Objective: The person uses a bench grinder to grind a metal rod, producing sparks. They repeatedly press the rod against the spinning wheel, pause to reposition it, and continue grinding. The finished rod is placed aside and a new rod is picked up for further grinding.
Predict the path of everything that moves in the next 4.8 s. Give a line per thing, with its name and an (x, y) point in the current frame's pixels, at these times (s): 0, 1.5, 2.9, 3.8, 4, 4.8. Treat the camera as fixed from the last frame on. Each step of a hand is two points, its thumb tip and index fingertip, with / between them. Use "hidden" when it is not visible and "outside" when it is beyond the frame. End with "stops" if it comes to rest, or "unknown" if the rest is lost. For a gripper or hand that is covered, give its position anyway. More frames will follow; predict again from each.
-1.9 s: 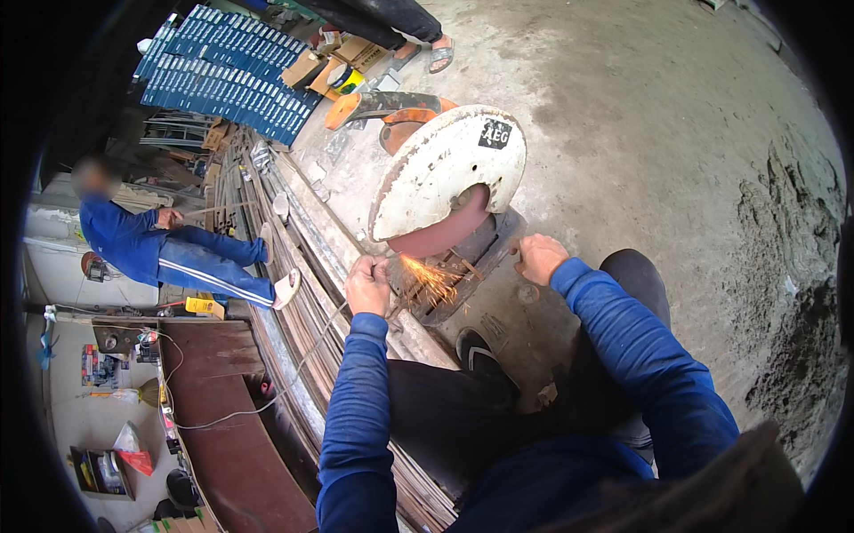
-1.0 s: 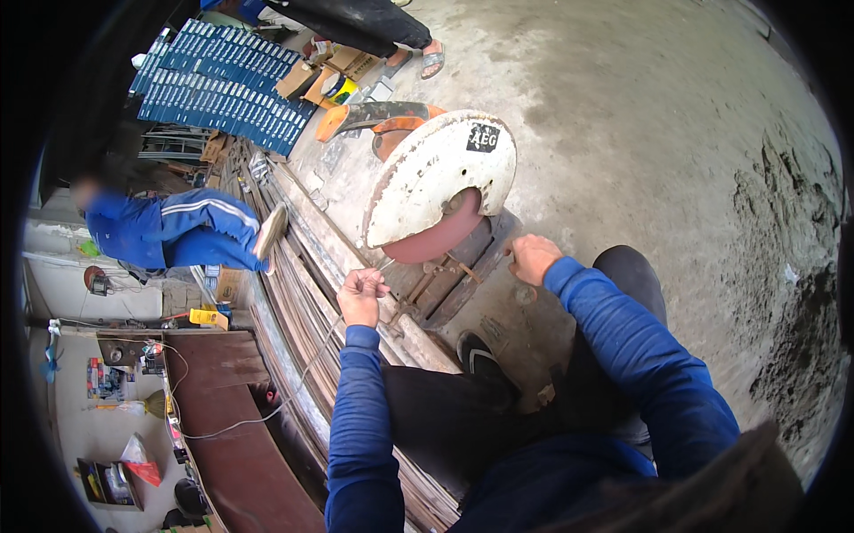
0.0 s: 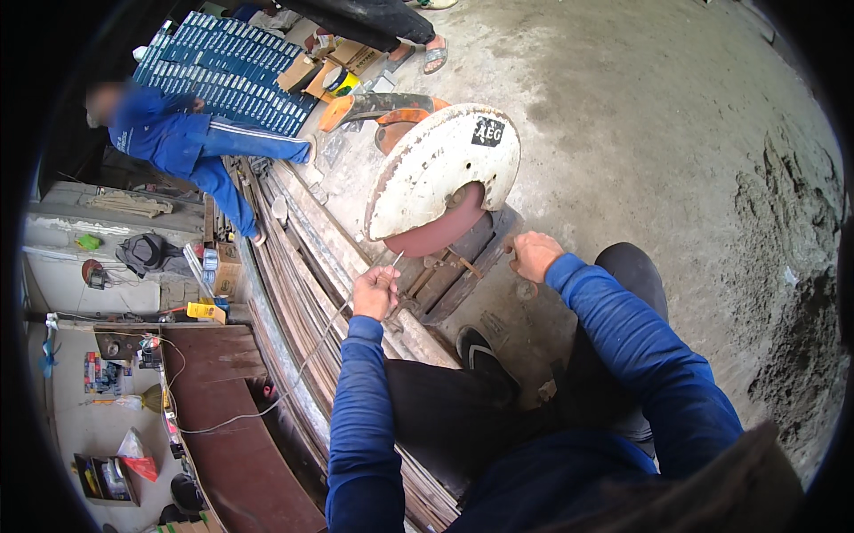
short thin metal rod: (395, 263) (392, 260) (379, 265) (391, 262) (392, 261) (383, 276)
left hand: (390, 268)/(398, 277) (390, 260)/(386, 269) (384, 267)/(386, 272) (389, 264)/(384, 266) (389, 263)/(384, 264) (386, 275)/(384, 276)

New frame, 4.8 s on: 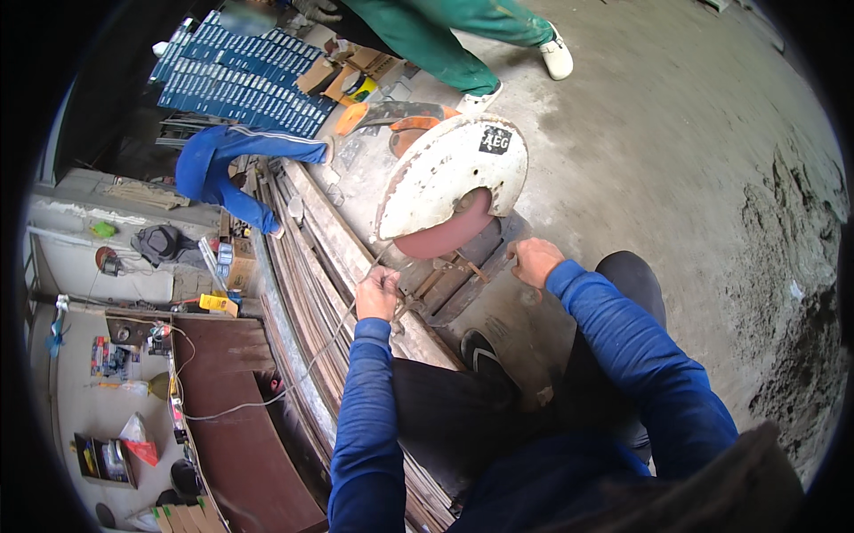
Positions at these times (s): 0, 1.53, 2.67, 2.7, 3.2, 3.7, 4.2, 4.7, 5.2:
short thin metal rod: (391, 276) (412, 259) (407, 266) (407, 266) (410, 265) (406, 263) (407, 262) (407, 262) (384, 295)
left hand: (394, 274)/(392, 275) (407, 264)/(406, 271) (404, 267)/(400, 274) (404, 268)/(400, 275) (402, 270)/(399, 270) (402, 267)/(399, 267) (401, 267)/(398, 267) (400, 267)/(396, 267) (379, 304)/(391, 304)
right hand: (519, 270)/(513, 257) (529, 277)/(527, 266) (532, 280)/(528, 270) (533, 281)/(528, 271) (528, 276)/(524, 267) stops

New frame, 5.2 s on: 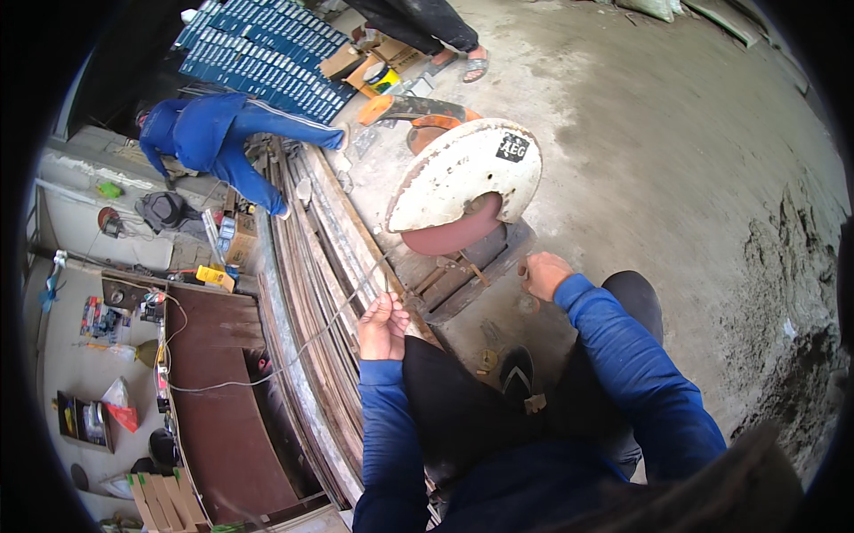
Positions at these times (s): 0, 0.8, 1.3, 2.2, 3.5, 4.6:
short thin metal rod: (387, 286) (415, 274) (422, 260) stops
left hand: (381, 295)/(393, 296) (412, 278)/(411, 280) (417, 268)/(414, 268) stops

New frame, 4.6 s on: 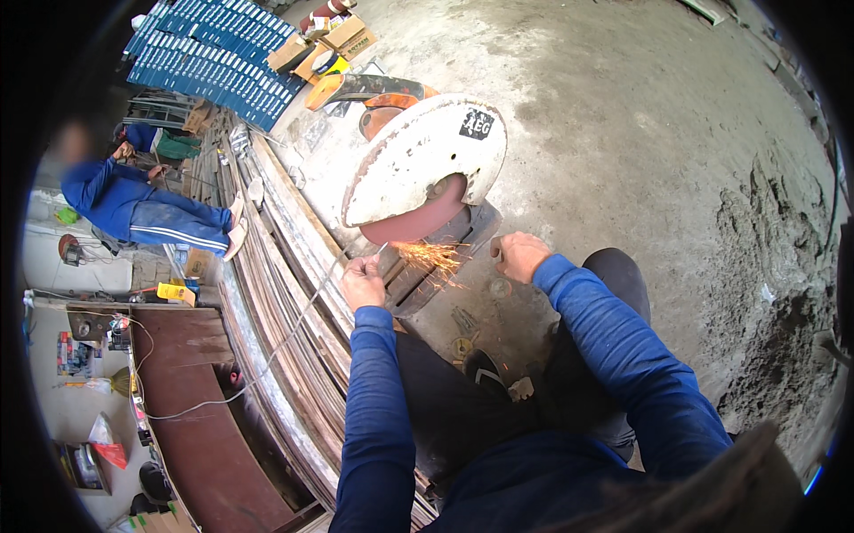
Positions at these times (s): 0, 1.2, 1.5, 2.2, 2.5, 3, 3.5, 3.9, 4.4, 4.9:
short thin metal rod: (380, 251) (390, 280) (443, 280) (495, 295) (469, 324) hidden hidden hidden hidden hidden
short thin metal rod: hidden hidden hidden hidden hidden (462, 325) (443, 308) (426, 292) (401, 269) (385, 273)
left hand: (374, 260)/(372, 262) (385, 287)/(397, 292) (437, 285)/(444, 289) (488, 297)/(484, 298) (477, 323)/(477, 325) (469, 328)/(466, 331) (486, 318)/(480, 326) (459, 297)/(453, 301) (407, 287)/(411, 287) (380, 288)/(387, 286)
right hand: (502, 267)/(499, 254) (505, 269)/(500, 257) (507, 264)/(502, 252) (509, 257)/(507, 245) (503, 258)/(499, 244) (505, 266)/(504, 256) (518, 271)/(522, 267) (514, 267)/(509, 259) (516, 253)/(512, 244) (516, 267)/(512, 251)

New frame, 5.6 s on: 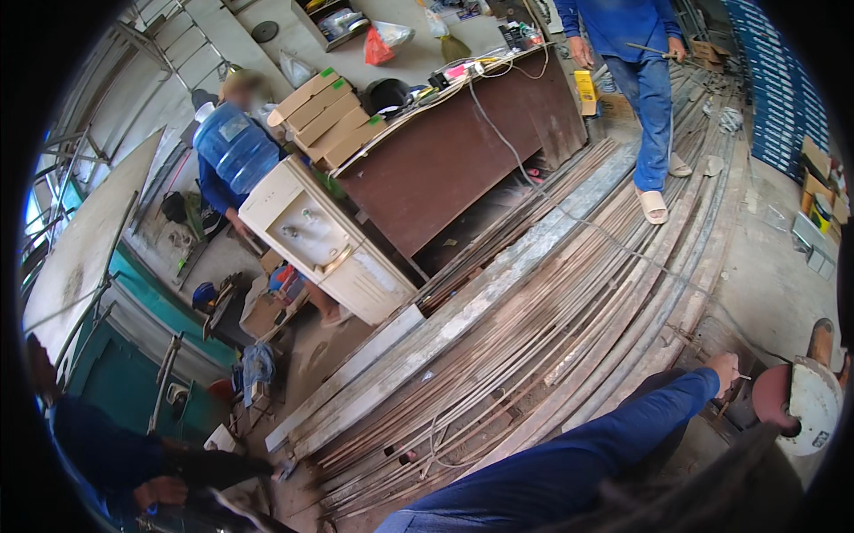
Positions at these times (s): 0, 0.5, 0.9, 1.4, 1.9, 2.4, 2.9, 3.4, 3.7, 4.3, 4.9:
left hand: (734, 372)/(729, 374) (724, 394)/(730, 397) (738, 371)/(731, 371) (741, 374)/(736, 370) (743, 376)/(737, 370) stops

